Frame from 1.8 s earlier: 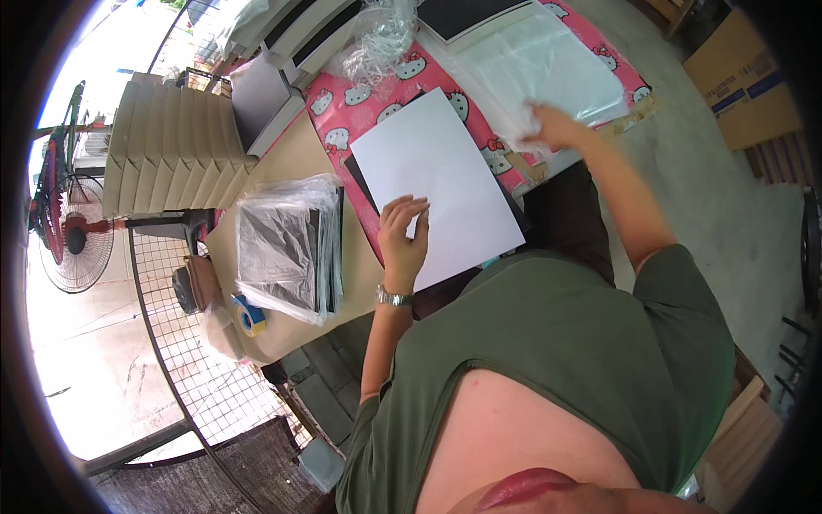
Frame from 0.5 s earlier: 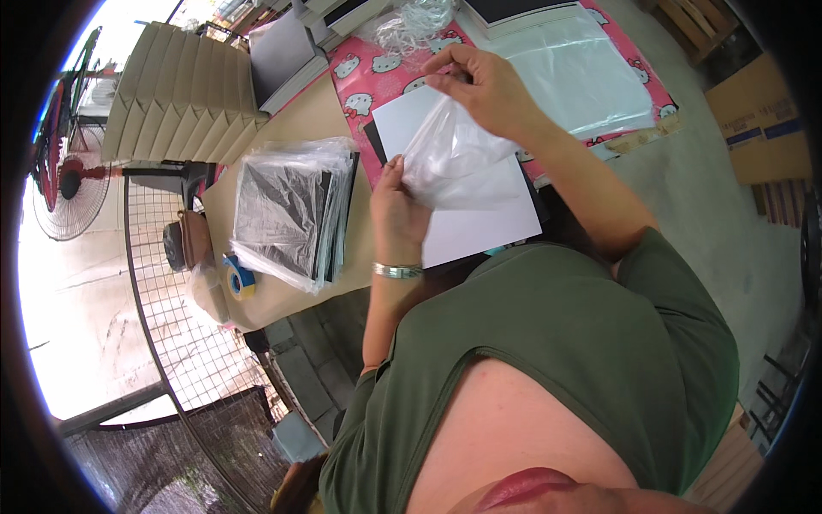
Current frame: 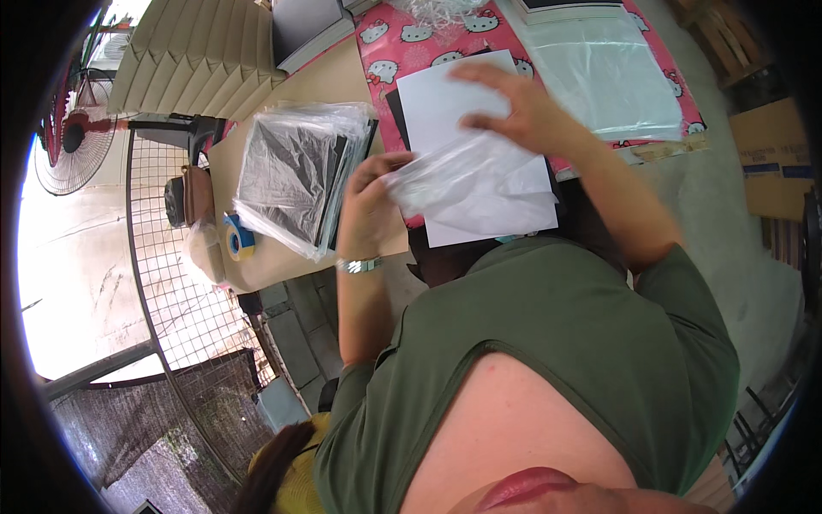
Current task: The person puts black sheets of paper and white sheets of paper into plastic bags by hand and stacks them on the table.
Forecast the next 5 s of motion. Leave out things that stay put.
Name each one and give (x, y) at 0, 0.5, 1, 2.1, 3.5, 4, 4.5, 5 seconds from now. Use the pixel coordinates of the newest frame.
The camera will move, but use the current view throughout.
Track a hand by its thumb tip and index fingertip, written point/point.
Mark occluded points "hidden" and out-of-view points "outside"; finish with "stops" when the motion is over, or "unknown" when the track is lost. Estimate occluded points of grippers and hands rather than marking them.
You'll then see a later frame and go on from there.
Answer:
white sheet of paper: (475, 148) (475, 148) (475, 148) (475, 148) (477, 158) (399, 69) (404, 75) (470, 168)
clear plastic bag: (469, 180) (481, 165) (484, 169) (506, 150) (450, 73) (358, 4) (399, 68) (465, 169)
left hand: (392, 171)/(388, 182) (437, 180)/(425, 154) (441, 174)/(425, 149) (405, 193)/(422, 189) (389, 88)/(386, 92) (245, 76)/(256, 63) (389, 168)/(389, 170) (432, 258)/(439, 266)
right hand: (481, 116)/(468, 80) (465, 148)/(462, 146) (439, 136)/(440, 138) (503, 92)/(504, 109) (498, 60)/(496, 53) outside (528, 119)/(521, 112) (555, 231)/(555, 232)

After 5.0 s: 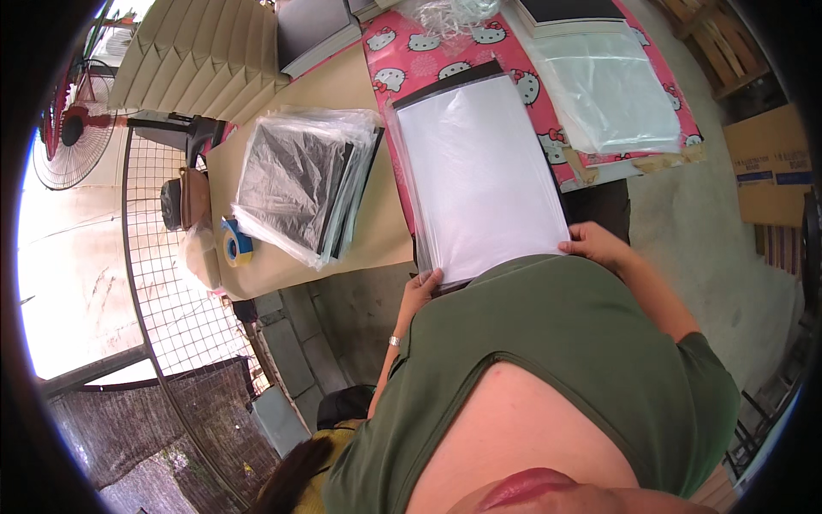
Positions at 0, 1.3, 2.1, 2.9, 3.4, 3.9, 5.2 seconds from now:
white sheet of paper: (478, 177) (293, 179) stops
clear plastic bag: (475, 177) (295, 176) stops
black sheet of paper: (450, 81) (450, 81) (450, 81) (450, 81) (450, 81) (450, 81) (484, 163)
clear plastic bag: (606, 93) (610, 91) (591, 134) (573, 173) (519, 212) (499, 187) (438, 78)
left hand: (437, 265)/(444, 274) (353, 209)/(351, 230) (515, 196)/(504, 157) (470, 173)/(467, 167) (411, 245)/(420, 229) (358, 188)/(384, 170) (379, 100)/(381, 106)
right hand: (559, 241)/(558, 242) (572, 155)/(573, 144) (539, 180)/(533, 177) (492, 133)/(498, 134) (525, 171)/(529, 185) (562, 164)/(553, 172) (474, 56)/(482, 56)

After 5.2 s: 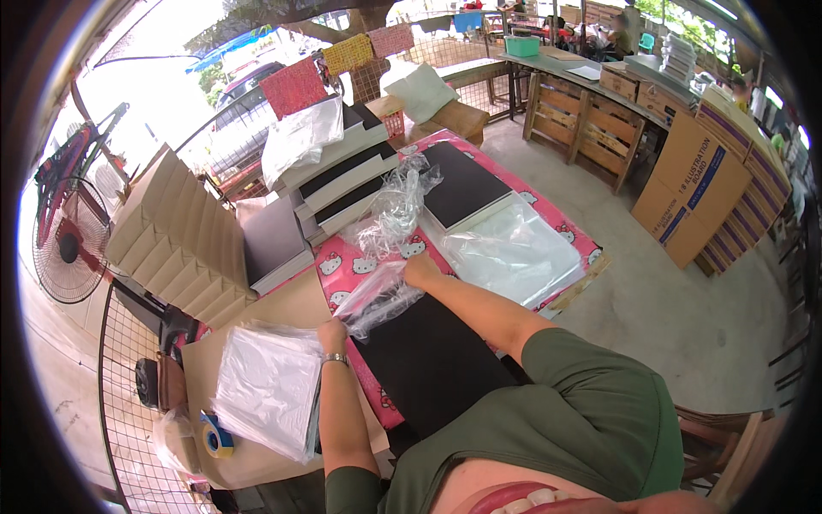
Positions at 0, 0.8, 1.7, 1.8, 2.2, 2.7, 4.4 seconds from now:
black sheet of paper: (430, 360) (422, 327) (398, 363) (385, 328) (365, 292) (403, 317) (418, 332)
clear plastic bag: (379, 298) (417, 322) (395, 362) (382, 325) (360, 289) (394, 312) (407, 328)
left hand: (335, 322)/(337, 327) (346, 364)/(353, 366) (368, 389)/(367, 381) (358, 376)/(351, 369) (386, 374)/(381, 369) (388, 396)/(372, 385) (374, 421)/(377, 422)
right hand: (403, 273)/(409, 271) (466, 266)/(454, 266) (448, 332)/(443, 324) (438, 318)/(436, 308) (440, 336)/(432, 324) (463, 344)/(459, 334) (468, 343)/(463, 346)

